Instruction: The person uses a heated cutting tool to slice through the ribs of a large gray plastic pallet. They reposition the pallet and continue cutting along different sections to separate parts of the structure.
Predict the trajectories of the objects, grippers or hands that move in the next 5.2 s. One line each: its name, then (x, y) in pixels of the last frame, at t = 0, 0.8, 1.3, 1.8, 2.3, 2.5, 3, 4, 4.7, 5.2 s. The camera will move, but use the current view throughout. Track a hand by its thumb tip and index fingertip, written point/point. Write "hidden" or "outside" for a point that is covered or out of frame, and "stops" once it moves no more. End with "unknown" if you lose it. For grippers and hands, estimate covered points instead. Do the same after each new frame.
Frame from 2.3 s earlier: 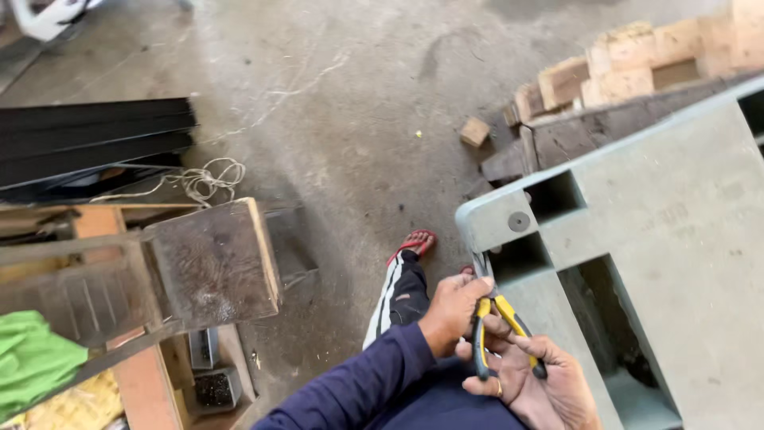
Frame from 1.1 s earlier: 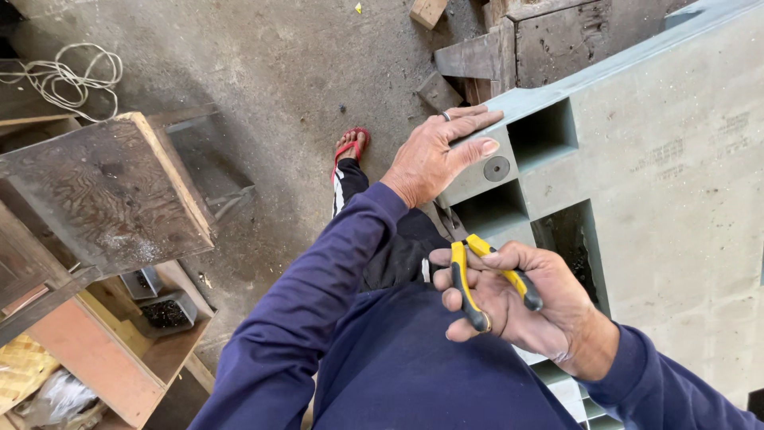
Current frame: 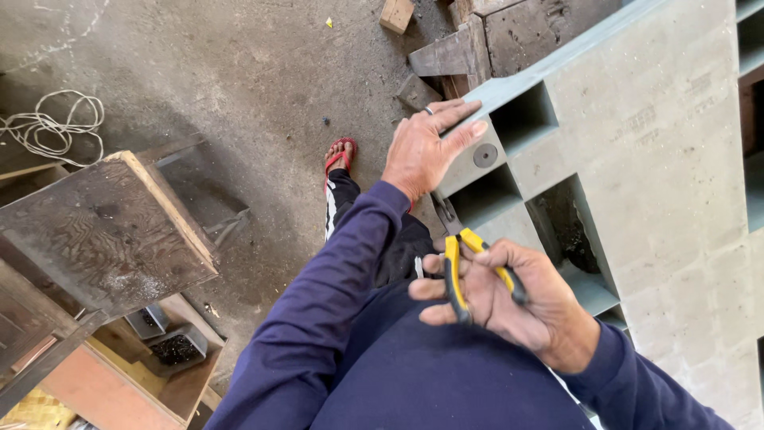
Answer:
yellow-handled long-nose pliers: (463, 246) (508, 315) (448, 285) (483, 358) outside outside outside outside hidden hidden
green-handled heated cutting iron: hidden hidden hidden hidden (644, 420) (644, 420) (644, 420) (542, 422) (451, 348) (400, 299)
left hand: (482, 125)/(478, 104) (413, 207)/(413, 170) (397, 213)/(400, 167) (420, 278)/(432, 278) outside/(548, 421) outside (544, 429)/(556, 422) (536, 419)/(545, 416) (427, 337)/(432, 332) (472, 163)/(516, 138)
right hand: (484, 260)/(440, 251) (487, 309)/(497, 271) (427, 273)/(454, 241) (404, 286)/(450, 283) (522, 404)/(550, 427) outside (589, 412)/(610, 424) (497, 410)/(506, 409) (419, 356)/(435, 343) (372, 319)/(388, 304)

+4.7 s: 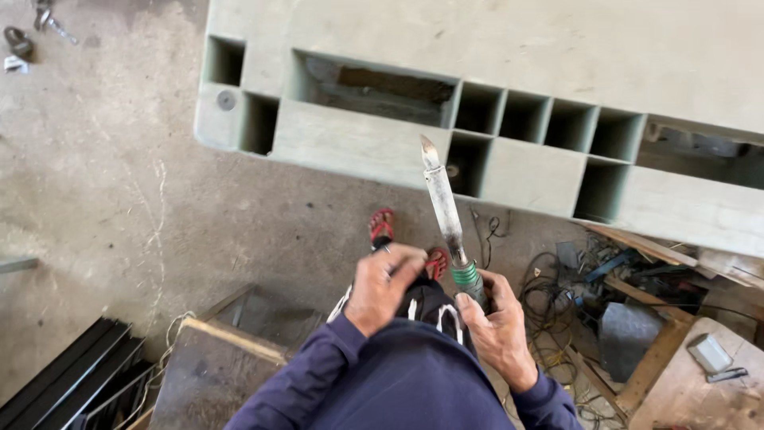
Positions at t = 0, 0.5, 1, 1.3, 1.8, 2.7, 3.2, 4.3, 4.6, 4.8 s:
green-handled heated cutting iron: (458, 258) (369, 251) (291, 269) (277, 265) (280, 265) (263, 244) (296, 246) (301, 239) stops
left hand: (419, 264)/(423, 256) (308, 109)/(309, 66) (338, 150)/(361, 92) (339, 158)/(367, 88) (339, 160)/(367, 89) (317, 161)/(361, 83) (317, 160)/(349, 69) (315, 152)/(342, 52) stops
right hand: (461, 295)/(472, 274) (381, 291)/(396, 272) (303, 320)/(327, 298) (291, 314)/(317, 293) (292, 313)/(318, 295) (270, 288)/(302, 274) (305, 281)/(314, 285) (308, 266)/(322, 267) stops

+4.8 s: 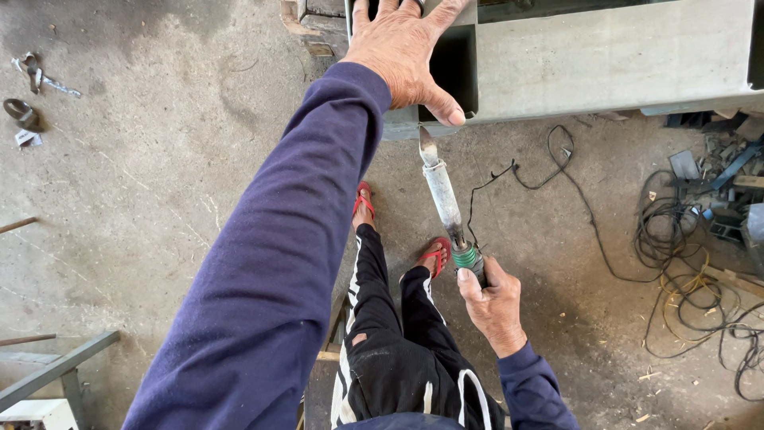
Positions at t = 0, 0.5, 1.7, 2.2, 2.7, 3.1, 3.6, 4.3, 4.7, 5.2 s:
green-handled heated cutting iron: (457, 239) (467, 235) (437, 234) (442, 232) (450, 242) (444, 241) (440, 232) stops
left hand: (452, 129)/outside (457, 129)/outside (463, 150)/(477, 15) (467, 145)/(480, 9) (463, 141)/(475, 1) stops
right hand: (462, 268)/(470, 265) (471, 266)/(480, 269) (426, 248)/(445, 246) (430, 247)/(449, 247) (446, 263)/(454, 261) (442, 263)/(453, 268) (434, 244)/(447, 248) (432, 239)/(449, 241) stops

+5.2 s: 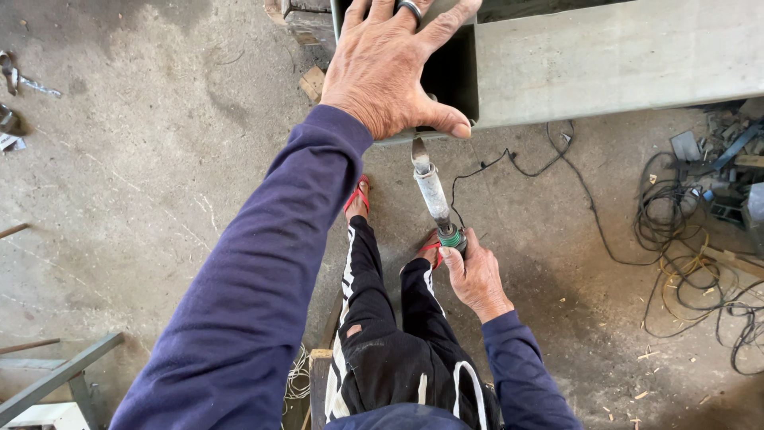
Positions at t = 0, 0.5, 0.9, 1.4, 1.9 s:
right hand: (437, 240)/(452, 240) (438, 244)/(452, 247) (449, 258)/(461, 264) (447, 252)/(458, 256) (449, 241)/(470, 238)

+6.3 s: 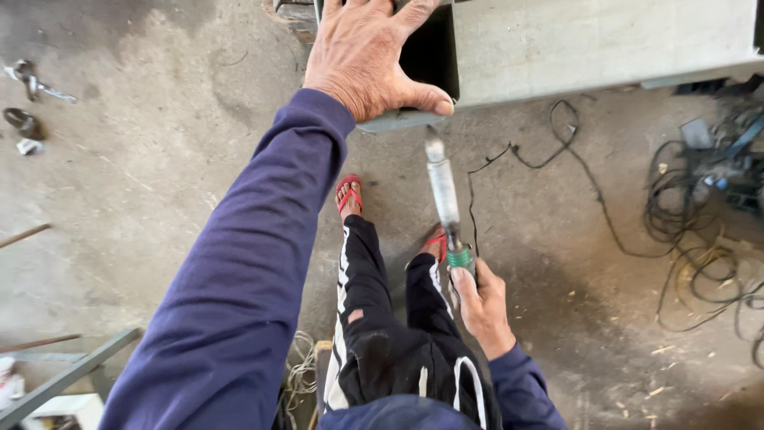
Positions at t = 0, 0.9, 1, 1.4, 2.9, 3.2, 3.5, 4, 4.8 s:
green-handled heated cutting iron: (454, 239) (330, 236) (324, 228) (312, 216) (297, 206) (301, 203) (312, 216) (300, 204) (287, 188)
right hand: (450, 259)/(448, 268) (321, 276)/(302, 254) (315, 267)/(295, 246) (305, 254)/(282, 233) (282, 241)/(256, 225) (284, 240)/(274, 218) (278, 257)/(286, 237) (302, 248)/(267, 210) (288, 229)/(250, 197)

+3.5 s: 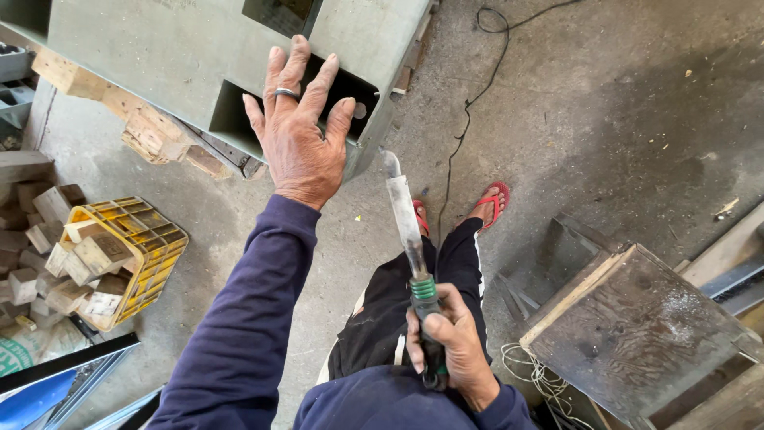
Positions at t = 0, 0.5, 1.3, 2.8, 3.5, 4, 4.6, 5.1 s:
green-handled heated cutting iron: (418, 264) (402, 265) (384, 264) (386, 262) (390, 263) (416, 260) (486, 223) (502, 218)
left hand: (359, 90)/(342, 42) (345, 87)/(332, 37) (338, 94)/(324, 42) (341, 95)/(326, 41) (338, 92)/(324, 43) (315, 76)/(306, 34) (319, 61)/(300, 20) (324, 53)/(304, 9)
right hand: (428, 315)/(419, 296) (436, 293)/(388, 291) (413, 289)/(370, 294) (410, 287)/(374, 287) (418, 288)/(377, 292) (444, 286)/(412, 287) (514, 271)/(510, 227) (529, 270)/(520, 227)

